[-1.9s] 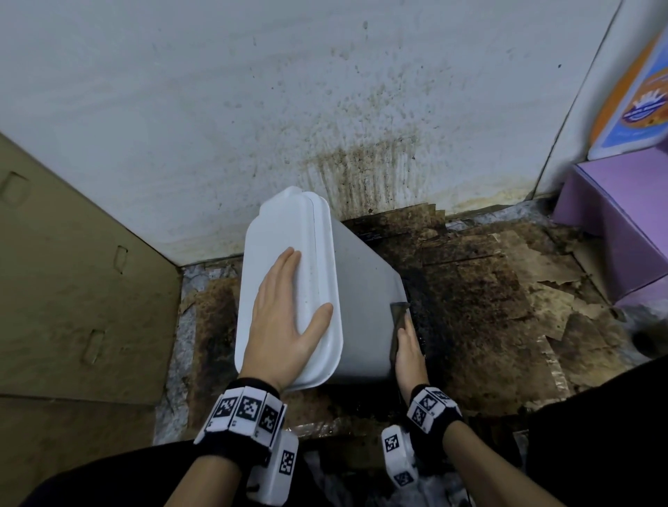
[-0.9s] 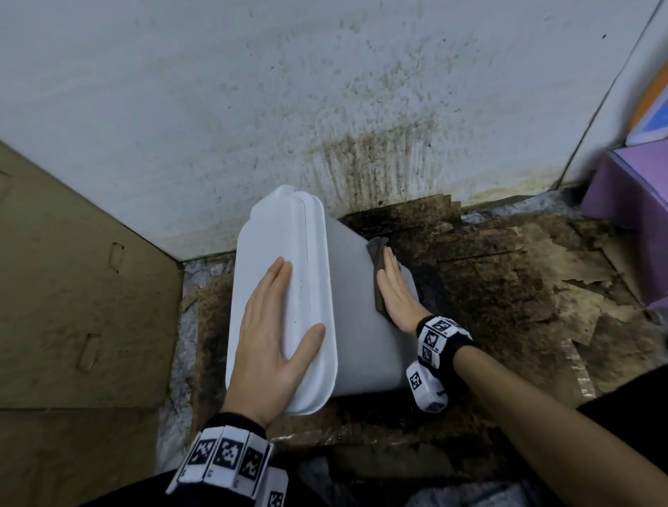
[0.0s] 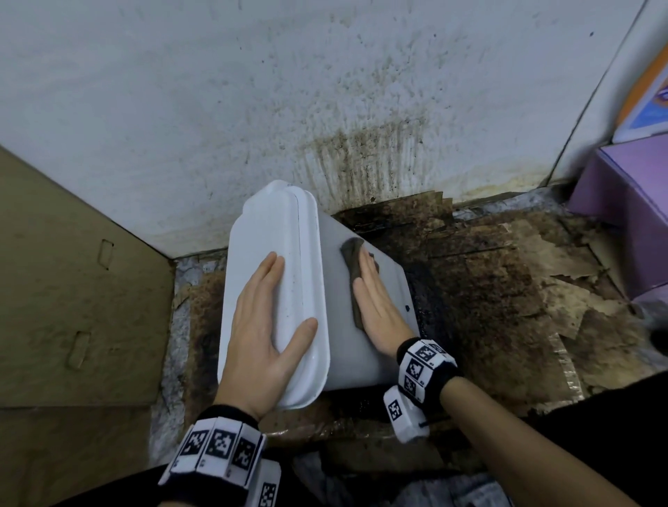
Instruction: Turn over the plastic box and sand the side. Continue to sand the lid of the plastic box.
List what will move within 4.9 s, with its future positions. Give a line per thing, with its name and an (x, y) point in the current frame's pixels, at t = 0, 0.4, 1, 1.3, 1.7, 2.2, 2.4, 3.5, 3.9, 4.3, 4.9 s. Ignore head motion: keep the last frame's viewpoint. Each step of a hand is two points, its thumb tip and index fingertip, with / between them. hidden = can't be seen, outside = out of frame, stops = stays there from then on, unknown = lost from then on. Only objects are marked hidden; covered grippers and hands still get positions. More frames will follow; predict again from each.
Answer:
grey plastic box with white lid: (316, 298) (319, 297) (322, 298) (321, 296) (322, 301) (321, 296) (323, 302) (329, 299) (358, 294) (394, 299) (384, 300)
dark brown sandpaper piece: (355, 274) (376, 292) (391, 324) (406, 329) (346, 310) (395, 323) (342, 303) (373, 308) (442, 286) (458, 274) (407, 243)
left hand: (310, 317)/(280, 259) (315, 317)/(286, 259) (320, 317)/(291, 258) (323, 317)/(292, 257) (317, 318)/(285, 259) (314, 317)/(282, 259) (314, 316)/(282, 258) (341, 309)/(306, 251) (415, 294)/(389, 238) (406, 273)/(390, 229) (340, 298)/(317, 267)
right hand: (358, 279)/(362, 250) (377, 295)/(383, 272) (400, 336)/(399, 309) (408, 336)/(412, 312) (359, 342)/(355, 302) (395, 332)/(401, 312) (344, 332)/(348, 292) (385, 321)/(379, 299) (449, 271)/(439, 252) (479, 281)/(470, 249) (413, 264)/(416, 217)

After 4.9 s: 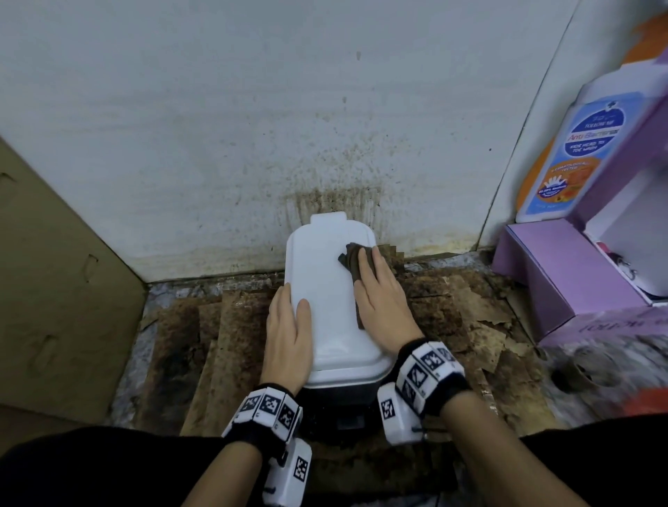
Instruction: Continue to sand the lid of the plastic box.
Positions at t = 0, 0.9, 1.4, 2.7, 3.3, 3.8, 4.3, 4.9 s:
grey plastic box with white lid: (335, 308) (336, 308) (334, 306) (345, 307) (338, 308) (339, 310) (344, 312) (350, 318)
dark brown sandpaper piece: (355, 268) (350, 269) (388, 314) (392, 305) (403, 250) (430, 275) (446, 251) (449, 275)
left hand: (302, 302)/(287, 281) (299, 302)/(294, 283) (295, 300)/(292, 283) (301, 286)/(296, 273) (302, 316)/(251, 317) (269, 287)/(227, 269) (263, 285)/(243, 292) (265, 284)/(267, 278)
right hand: (358, 282)/(362, 250) (356, 287)/(360, 255) (386, 333)/(395, 305) (387, 311)/(408, 292) (407, 233)/(405, 220) (434, 282)/(445, 269) (457, 249)/(459, 239) (465, 278)/(464, 267)

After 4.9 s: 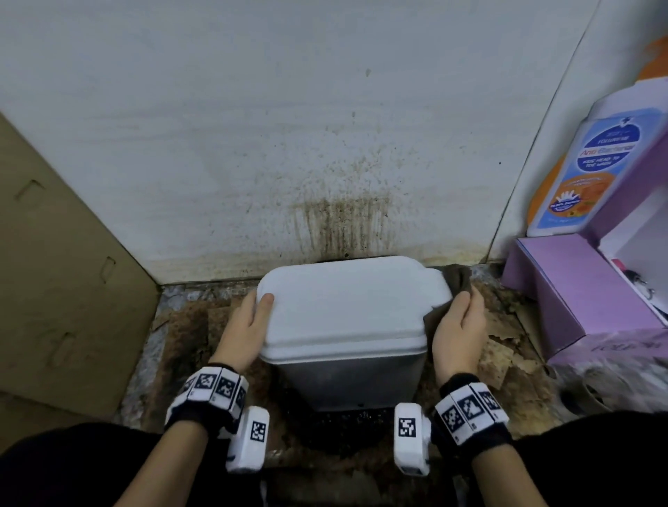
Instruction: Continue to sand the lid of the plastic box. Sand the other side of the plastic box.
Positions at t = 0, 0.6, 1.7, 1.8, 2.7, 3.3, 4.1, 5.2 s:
grey plastic box with white lid: (350, 329) (358, 340) (352, 336) (353, 335) (291, 321) (285, 326) (277, 330) (277, 332)
dark brown sandpaper piece: (451, 291) (409, 284) (446, 303) (445, 299) (364, 297) (308, 290) (309, 291) (298, 292)
left hand: (268, 293)/(271, 287) (277, 299)/(276, 290) (268, 302)/(247, 292) (265, 304)/(237, 289) (351, 280)/(342, 250) (289, 267)/(293, 243) (276, 271)/(285, 248) (272, 273)/(281, 251)
right hand: (466, 295)/(466, 283) (403, 312)/(408, 280) (458, 296)/(452, 290) (449, 289)/(451, 286) (372, 284)/(365, 276) (302, 296)/(307, 269) (305, 309)/(311, 279) (296, 310)/(301, 278)

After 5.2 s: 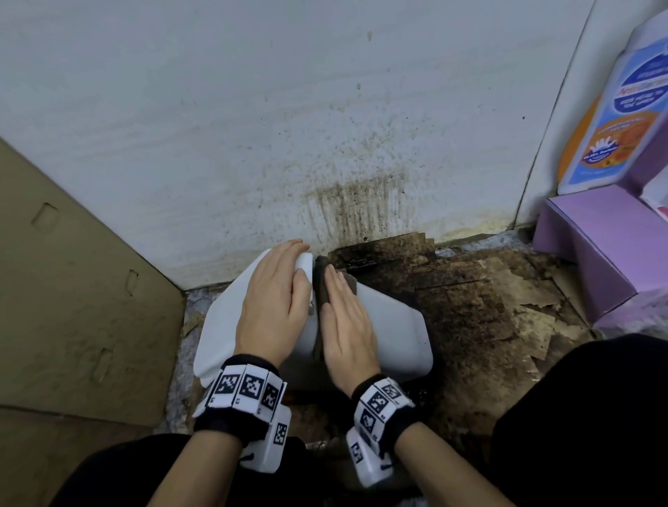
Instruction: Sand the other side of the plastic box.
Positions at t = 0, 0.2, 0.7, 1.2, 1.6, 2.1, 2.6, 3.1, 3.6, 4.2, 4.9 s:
dark brown sandpaper piece: (327, 284) (373, 297) (355, 291) (397, 313) (347, 285) (394, 310) (329, 288) (390, 310) (405, 318) (405, 320) (316, 291)
right hand: (328, 304)/(328, 269) (385, 315)/(381, 289) (357, 304)/(359, 276) (404, 318)/(402, 297) (350, 301)/(353, 272) (400, 316)/(398, 293) (333, 301)/(334, 269) (400, 322)/(397, 297) (411, 322)/(414, 304) (410, 335)/(414, 313) (318, 301)/(319, 267)

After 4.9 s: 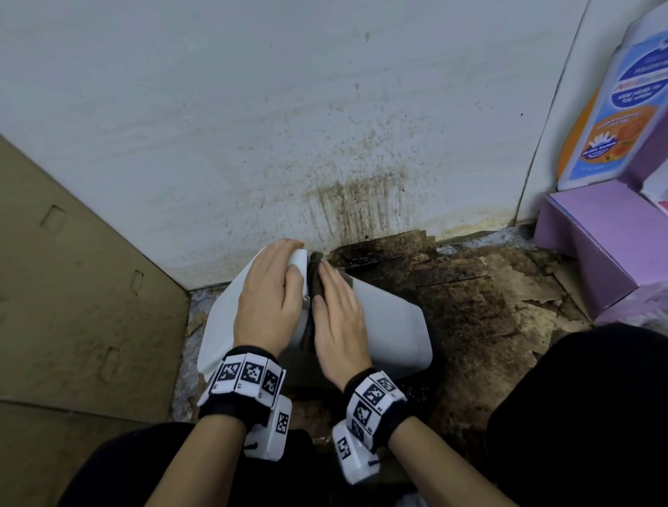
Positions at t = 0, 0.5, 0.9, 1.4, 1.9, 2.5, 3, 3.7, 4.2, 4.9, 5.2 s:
dark brown sandpaper piece: (316, 286) (401, 307) (384, 304) (338, 289) (387, 303) (357, 291) (367, 291) (395, 304) (325, 282) (394, 306) (340, 285)
right hand: (318, 296)/(320, 263) (407, 314)/(409, 295) (387, 306)/(392, 286) (348, 304)/(348, 273) (391, 306)/(396, 289) (367, 300)/(365, 276) (370, 299)/(374, 278) (398, 311)/(401, 293) (322, 296)/(329, 264) (394, 310)/(403, 293) (344, 297)/(345, 271)

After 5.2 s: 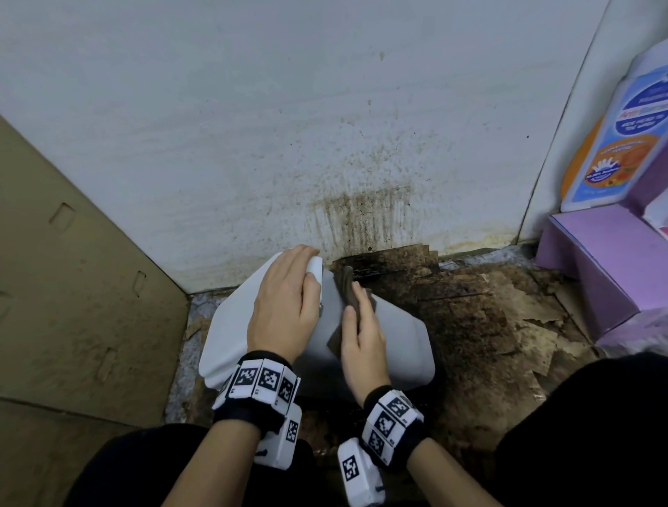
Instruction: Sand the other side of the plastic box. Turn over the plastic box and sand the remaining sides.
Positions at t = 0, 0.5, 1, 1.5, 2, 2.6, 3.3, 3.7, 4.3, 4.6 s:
grey plastic box with white lid: (315, 335) (317, 334) (323, 331) (377, 331) (393, 333) (383, 333) (380, 335) (383, 326) stops
dark brown sandpaper piece: (345, 296) (339, 270) (404, 264) (482, 272) (499, 290) (497, 323) (471, 301) (472, 339) (452, 323) (450, 331)
left hand: (308, 273)/(314, 249) (325, 266)/(323, 233) (390, 264)/(385, 231) (287, 315)/(269, 311) (313, 317)/(300, 315) (297, 286)/(287, 276) (362, 330)/(343, 330) (342, 302)/(326, 309) (350, 312)/(341, 328) (366, 324)/(339, 320)
right hand: (350, 308)/(351, 281) (347, 271)/(344, 247) (401, 263)/(404, 247) (479, 277)/(477, 264) (489, 283)/(497, 265) (496, 330)/(507, 314) (452, 287)/(454, 273) (457, 329)/(475, 314) (437, 305)/(443, 294) (427, 318)/(445, 298)

